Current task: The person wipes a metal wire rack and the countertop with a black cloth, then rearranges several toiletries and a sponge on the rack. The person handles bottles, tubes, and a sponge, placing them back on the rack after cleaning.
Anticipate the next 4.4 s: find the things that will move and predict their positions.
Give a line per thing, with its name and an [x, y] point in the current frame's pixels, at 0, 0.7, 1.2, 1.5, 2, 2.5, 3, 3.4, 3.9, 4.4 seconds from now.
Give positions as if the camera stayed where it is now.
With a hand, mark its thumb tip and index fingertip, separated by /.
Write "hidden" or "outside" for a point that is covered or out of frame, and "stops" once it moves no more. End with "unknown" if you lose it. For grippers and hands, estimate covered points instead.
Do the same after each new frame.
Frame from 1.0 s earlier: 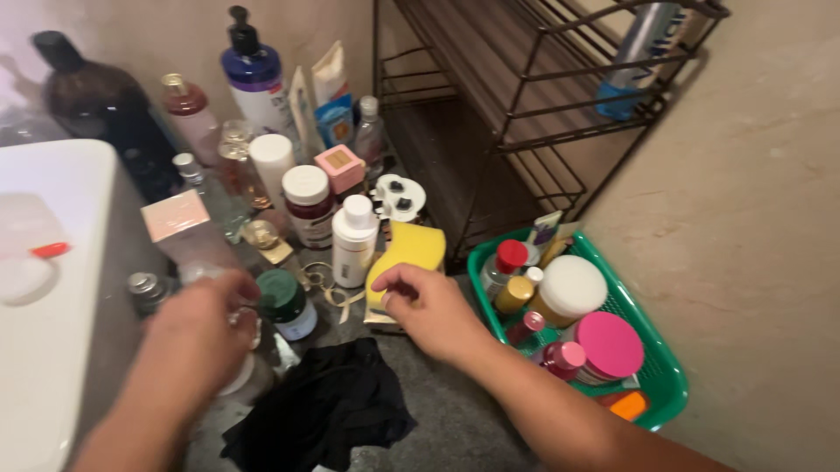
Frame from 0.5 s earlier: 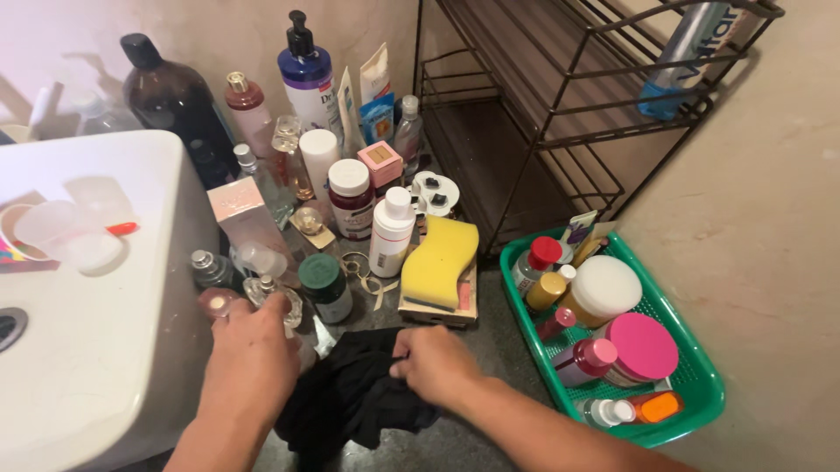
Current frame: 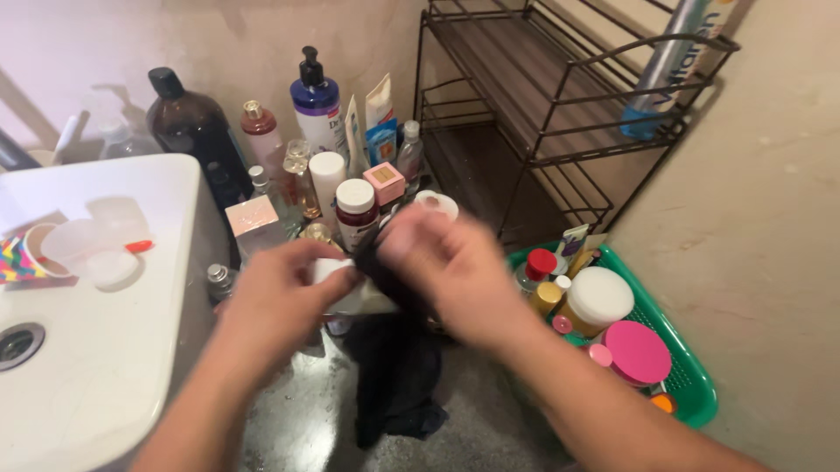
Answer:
black cloth: [394, 347] [518, 299] [562, 245] [509, 275] [508, 294] [508, 286] [539, 283] [508, 277] [514, 263] [576, 249]
cream bottle with wide white cap: [337, 285] [477, 193] [466, 165] [476, 156] [516, 165] [500, 155] [526, 200] [479, 137] [487, 43] [628, 16]
left hand: [357, 272]/[342, 258] [495, 195]/[474, 176] [467, 104]/[442, 118] [492, 122]/[461, 132] [528, 171]/[537, 131] [525, 145]/[515, 122] [535, 219]/[532, 170] [498, 120]/[469, 116] outside outside
right hand: [393, 256]/[387, 253] [495, 236]/[539, 177] [579, 158]/[536, 131] [457, 217]/[517, 113] [485, 252]/[492, 176] [528, 218]/[520, 199] [577, 156]/[535, 175] [467, 200]/[483, 154] [506, 199]/[482, 202] [570, 193]/[560, 189]

